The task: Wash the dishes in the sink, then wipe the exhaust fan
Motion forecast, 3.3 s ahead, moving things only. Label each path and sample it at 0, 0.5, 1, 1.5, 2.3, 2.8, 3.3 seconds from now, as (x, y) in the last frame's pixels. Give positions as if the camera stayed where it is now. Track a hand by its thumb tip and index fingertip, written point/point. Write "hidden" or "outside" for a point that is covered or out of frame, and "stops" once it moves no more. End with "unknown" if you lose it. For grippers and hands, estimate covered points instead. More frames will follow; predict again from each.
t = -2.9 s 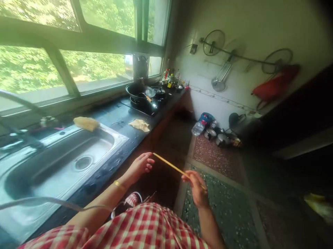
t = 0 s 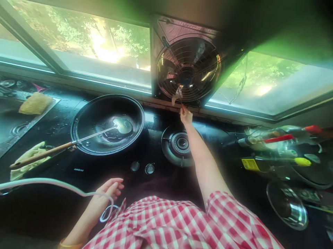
right hand: (182, 109)/(181, 105) (181, 110)/(180, 106) (182, 107)/(181, 104) (177, 103)/(179, 101) (182, 102)/(181, 101) (179, 109)/(179, 105) (185, 108)/(182, 106)

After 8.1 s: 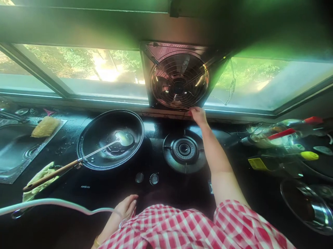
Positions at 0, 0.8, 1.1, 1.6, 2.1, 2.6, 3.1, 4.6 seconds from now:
wooden chopstick: (186, 109) (184, 110) (173, 111) (185, 111) (179, 111) (180, 108) (188, 108) (186, 106)
small brownish wiping rag: (176, 104) (174, 104) (165, 100) (178, 104) (170, 102) (175, 99) (171, 98) (180, 99)
right hand: (192, 109)/(189, 110) (190, 109)/(186, 110) (178, 116)/(175, 115) (192, 112)/(187, 113) (185, 111)/(183, 113) (182, 112)/(180, 111) (188, 107)/(187, 108) (188, 110)/(185, 110)

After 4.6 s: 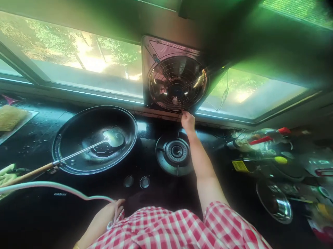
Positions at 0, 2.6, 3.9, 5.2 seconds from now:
wooden chopstick: (182, 109) hidden (179, 107) (189, 103)
right hand: (184, 113)/(180, 113) (195, 102)/(195, 105) (180, 111)/(179, 110) (193, 102)/(191, 105)

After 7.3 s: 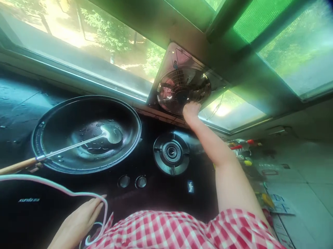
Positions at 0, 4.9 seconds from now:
right hand: (187, 106)/(187, 106) (199, 189)/(201, 187)

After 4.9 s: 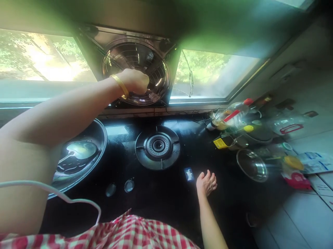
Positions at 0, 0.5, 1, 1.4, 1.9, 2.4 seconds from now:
small brownish wiping rag: hidden hidden hidden hidden (155, 72) (154, 89)

